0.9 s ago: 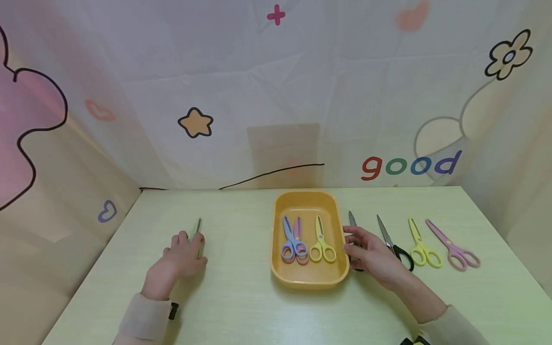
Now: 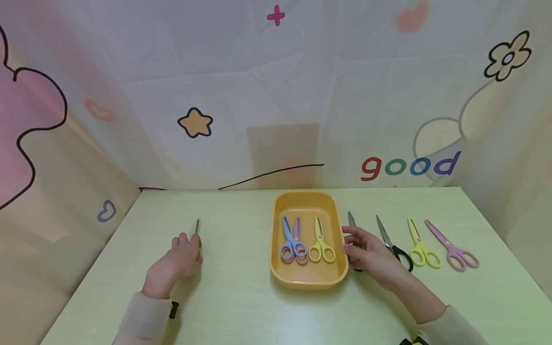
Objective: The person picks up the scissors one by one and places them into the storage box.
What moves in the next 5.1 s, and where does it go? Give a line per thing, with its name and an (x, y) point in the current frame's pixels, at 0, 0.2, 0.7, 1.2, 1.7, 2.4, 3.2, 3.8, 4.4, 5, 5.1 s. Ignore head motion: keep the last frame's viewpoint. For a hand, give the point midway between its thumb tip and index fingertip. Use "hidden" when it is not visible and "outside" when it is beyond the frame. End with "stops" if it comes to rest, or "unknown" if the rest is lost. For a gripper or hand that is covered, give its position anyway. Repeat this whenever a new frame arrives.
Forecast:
light green scissors: (193, 239) (194, 239) (203, 232) (223, 223) (240, 213) (272, 211) (296, 222) (293, 235) (293, 238) stops
left hand: (209, 247) (209, 247) (217, 242) (237, 232) (254, 224) (284, 225) (306, 235) (304, 241) (309, 232) (283, 214) (280, 215)

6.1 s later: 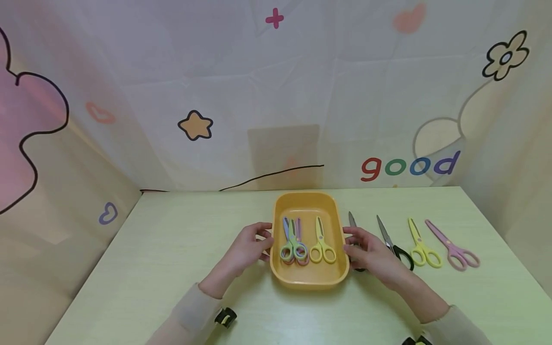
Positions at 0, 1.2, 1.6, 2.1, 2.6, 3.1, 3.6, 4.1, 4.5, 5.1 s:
black-handled scissors: (356, 241) (358, 241) (358, 240) (361, 239) (369, 224) (344, 220) (320, 228) (316, 238) stops
right hand: (340, 233) (346, 251) (347, 252) (348, 255) (354, 238) (333, 239) (312, 245) (307, 255) (310, 258) (310, 253)

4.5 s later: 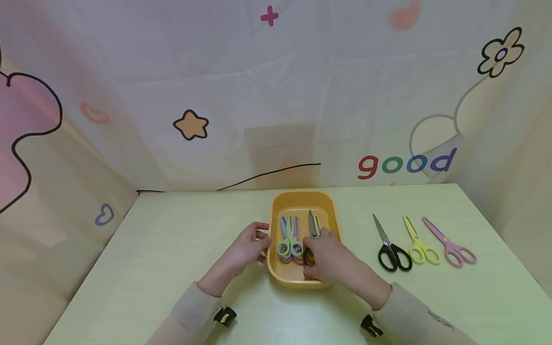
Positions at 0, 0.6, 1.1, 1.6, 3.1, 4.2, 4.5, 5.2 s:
black-handled scissors: (387, 243) (387, 243) (387, 243) hidden (375, 237) (374, 238) (373, 232) (362, 217)
right hand: (308, 257) (308, 252) (315, 228) (345, 222) (358, 241) (359, 247) (357, 241) (347, 228)

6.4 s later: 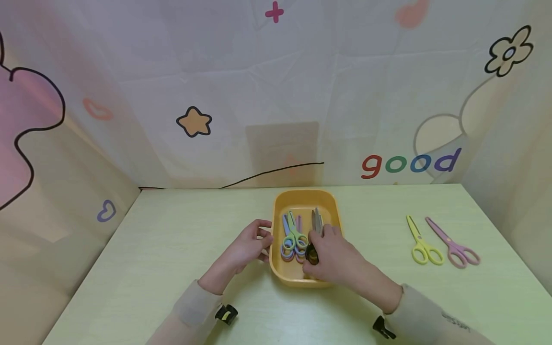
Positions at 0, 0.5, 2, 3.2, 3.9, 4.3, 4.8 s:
yellow scissors: (420, 241) (420, 241) (420, 241) hidden (418, 239) (415, 239) (397, 237)
right hand: (309, 249) (307, 251) (321, 233) (371, 230) (400, 241) (397, 244) (382, 244)

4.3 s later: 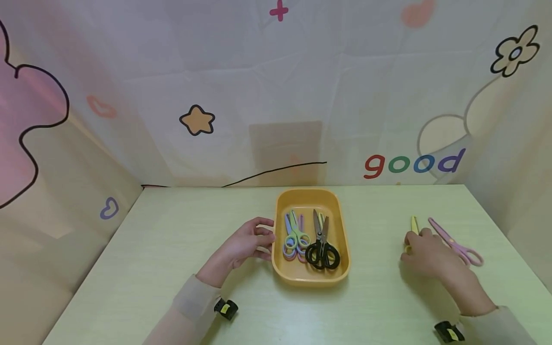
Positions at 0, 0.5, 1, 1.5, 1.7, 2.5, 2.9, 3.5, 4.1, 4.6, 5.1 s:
yellow scissors: (418, 240) (400, 238) (399, 238) (397, 239) (395, 236) (372, 223) (356, 224) (330, 228) (323, 235) stops
right hand: (399, 244) (384, 245) (386, 243) (381, 246) (378, 242) (358, 234) (344, 237) (322, 241) (313, 246) stops

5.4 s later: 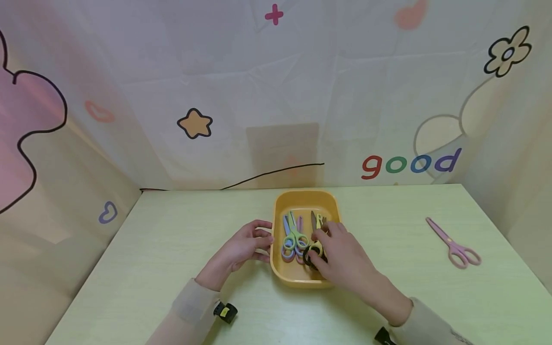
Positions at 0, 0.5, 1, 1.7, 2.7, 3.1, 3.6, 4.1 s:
pink scissors: (452, 243) (452, 243) (452, 243) (452, 243) (439, 240) (416, 243) (397, 243) (394, 243)
right hand: (313, 242) (337, 229) (362, 232) (403, 228) (411, 238) (394, 241) (376, 242) (382, 244)

